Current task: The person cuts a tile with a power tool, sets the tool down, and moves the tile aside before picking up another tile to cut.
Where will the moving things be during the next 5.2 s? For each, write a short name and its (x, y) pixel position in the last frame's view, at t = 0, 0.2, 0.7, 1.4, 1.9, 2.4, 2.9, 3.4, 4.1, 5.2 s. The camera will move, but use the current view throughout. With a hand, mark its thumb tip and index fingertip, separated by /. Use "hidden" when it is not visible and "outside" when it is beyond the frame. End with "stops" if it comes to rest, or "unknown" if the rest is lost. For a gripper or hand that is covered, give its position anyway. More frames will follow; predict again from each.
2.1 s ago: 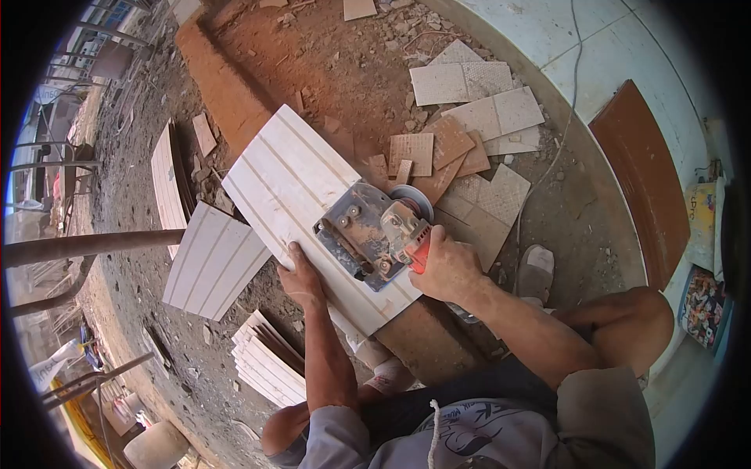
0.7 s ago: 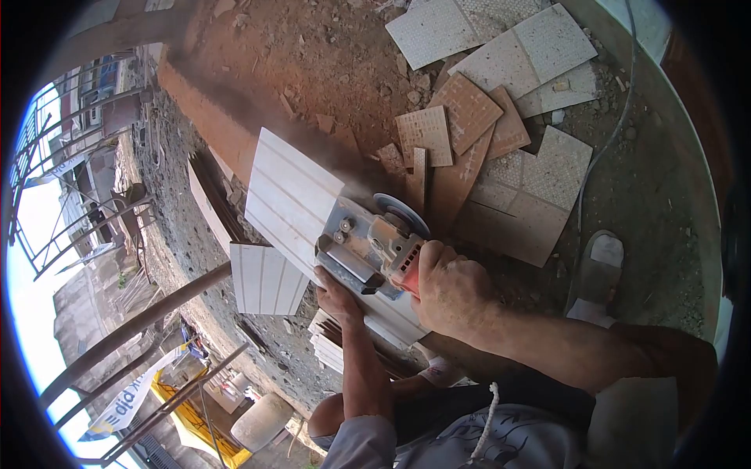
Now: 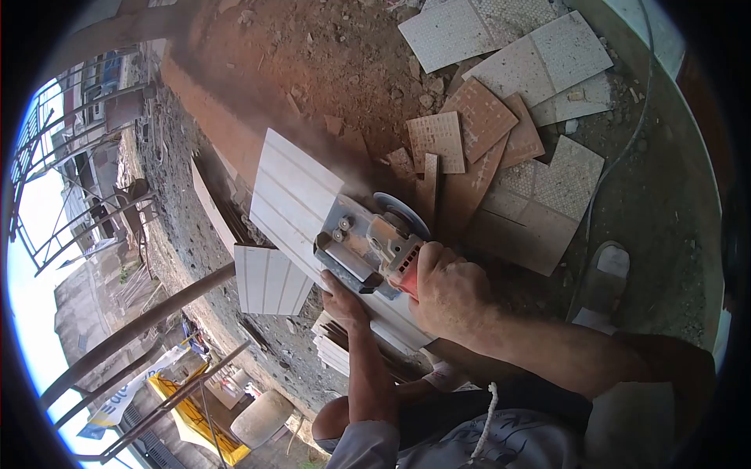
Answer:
red angle grinder with guide plate: (397, 252) (396, 252) (393, 248) (385, 242) (378, 235) (368, 228) (361, 222) (355, 215) (337, 202) (324, 191)
white striped tile: (323, 237) (323, 238) (322, 236) (322, 238) (322, 239) (324, 241) (326, 242) (327, 244) (331, 251) (331, 250)
right hand: (419, 295)/(440, 258) (417, 294)/(438, 256) (414, 291)/(436, 252) (407, 286)/(427, 244) (399, 282)/(421, 234) (392, 274)/(412, 224) (386, 268)/(405, 218) (380, 258)/(398, 210) (362, 244)/(377, 195) (352, 237)/(363, 187)

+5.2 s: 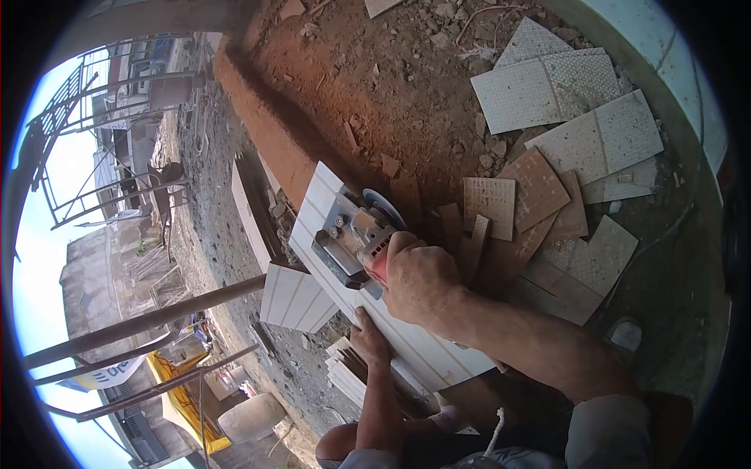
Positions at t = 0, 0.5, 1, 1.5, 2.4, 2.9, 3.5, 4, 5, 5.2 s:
red angle grinder with guide plate: (375, 240) (364, 232) (373, 236) (369, 237) (340, 211) (321, 198) (357, 231) (404, 281) (451, 321) (450, 328)
white striped tile: (366, 287) (362, 287) (362, 290) (357, 287) (362, 304) (356, 312) (361, 313) (354, 331) (327, 397) (329, 391)
right hand: (396, 289)/(415, 243) (386, 277)/(403, 234) (390, 283)/(410, 240) (389, 285)/(410, 240) (358, 251)/(375, 205) (340, 234)/(353, 187) (367, 268)/(389, 224) (415, 317)/(437, 272) (450, 367)/(484, 322) (443, 373)/(465, 333)

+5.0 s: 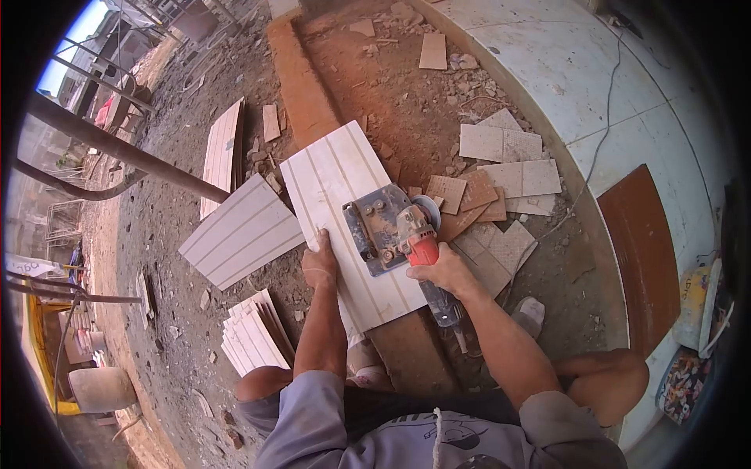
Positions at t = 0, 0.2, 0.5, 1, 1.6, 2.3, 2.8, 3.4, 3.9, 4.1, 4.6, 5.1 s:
red angle grinder with guide plate: (419, 239) (419, 241) (441, 254) (520, 231) (535, 227) (505, 238) (470, 266) (464, 286) (463, 281) (470, 274) (474, 240) (453, 240)
white striped tile: (356, 223) (353, 225) (353, 225) (358, 229) (205, 266) (238, 396) (263, 402) (275, 393) (252, 362) stops
white striped tile: (243, 232) (243, 232) (243, 232) (243, 232) (243, 232) (243, 232) (243, 232) (243, 232) (243, 232) (243, 232) (244, 231) (239, 250)
left hand: (325, 229)/(317, 255) (325, 230)/(316, 255) (324, 231)/(317, 252) (311, 231)/(317, 254) (152, 245)/(174, 260) (212, 403)/(227, 411) (240, 412)/(254, 418) (258, 404)/(262, 407) (224, 358)/(226, 360) (215, 290)/(211, 291) (232, 214)/(210, 199) (221, 251)/(213, 241)
right hand: (413, 275)/(438, 252) (411, 273)/(421, 260) (433, 287)/(448, 267) (506, 266)/(510, 247) (527, 251)/(527, 234) (507, 257)/(502, 258) (473, 289)/(474, 284) (463, 306)/(466, 297) (466, 305)/(468, 296) (467, 298)/(472, 286) (470, 266)/(478, 258) (450, 264)/(459, 257)

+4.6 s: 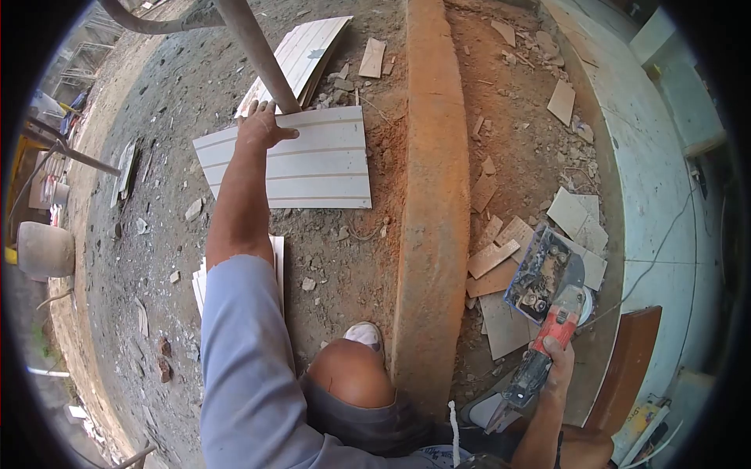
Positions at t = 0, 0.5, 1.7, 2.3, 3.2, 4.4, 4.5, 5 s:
red angle grinder with guide plate: (559, 317) (551, 312) (618, 372) (616, 378) (521, 334) (515, 257) (515, 251) (515, 243)
white striped tile: (293, 159) (271, 180) (541, 393) (470, 308) (434, 282) (437, 256) stops
left hand: (294, 134)/(274, 101) (259, 173)/(253, 155) (434, 142)/(387, 158) (426, 221)/(414, 234) (389, 284)/(386, 283) (473, 227)/(441, 209) (477, 222)/(447, 204) (469, 208)/(447, 207)
right hand: (551, 339)/(548, 331) (545, 334)/(541, 325) (607, 386)/(605, 369) (605, 391)/(604, 373) (504, 364)/(511, 341) (500, 286)/(519, 271) (501, 281)/(518, 267) (503, 269)/(520, 260)

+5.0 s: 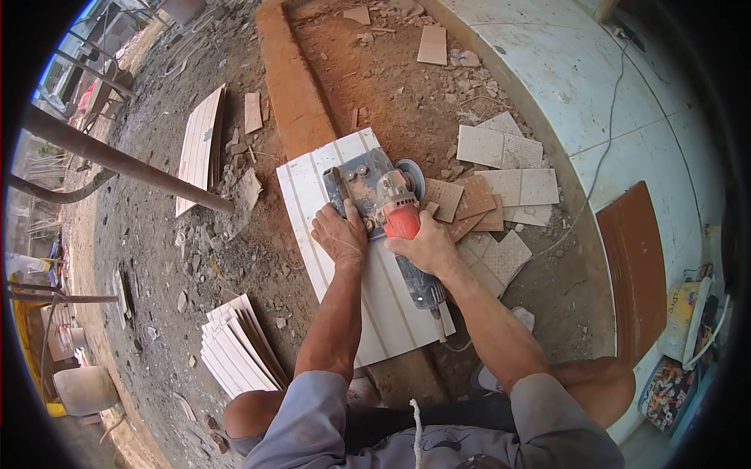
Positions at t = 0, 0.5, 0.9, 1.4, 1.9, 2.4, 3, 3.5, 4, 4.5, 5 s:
red angle grinder with guide plate: (398, 211) (381, 138) (372, 129) (364, 103) (366, 109) (374, 115) (383, 118) (383, 121) stops
white striped tile: (366, 252) (366, 252) (366, 252) (366, 252) (366, 252) (366, 252) (366, 252) (350, 258) stops
left hand: (349, 203)/(334, 211) (338, 139)/(324, 153) (330, 129)/(317, 147) (335, 119)/(315, 134) (326, 120)/(314, 135) (333, 128)/(317, 139) (336, 144)/(318, 143) (329, 223)/(298, 237) (331, 219)/(302, 237) stops
right hand: (390, 242)/(420, 222) (375, 163)/(403, 149) (368, 151)/(391, 141) (367, 125)/(381, 110) (363, 130)/(382, 117) (372, 133)/(389, 126) (391, 160)/(409, 144) (385, 165)/(403, 148) (384, 168)/(404, 151) (382, 169)/(402, 154) (381, 176)/(400, 159)

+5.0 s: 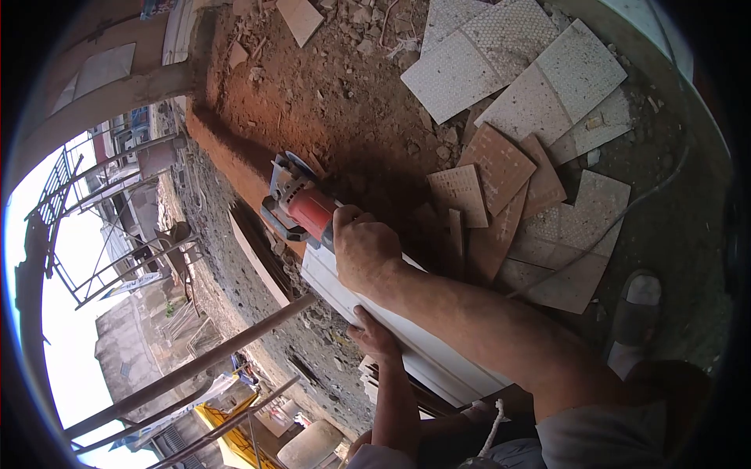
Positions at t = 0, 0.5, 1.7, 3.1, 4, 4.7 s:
white striped tile: (401, 326) (401, 330) (401, 330) (405, 313) (405, 323) (407, 310)
left hand: (357, 308)/(360, 319) (367, 308)/(358, 317) (356, 308)/(361, 318) (352, 310)/(352, 325) (393, 348)/(366, 359) (412, 375)/(419, 377)
right hand: (355, 257)/(361, 215) (348, 257)/(355, 211) (354, 256)/(357, 209) (324, 251)/(348, 206) outside unknown

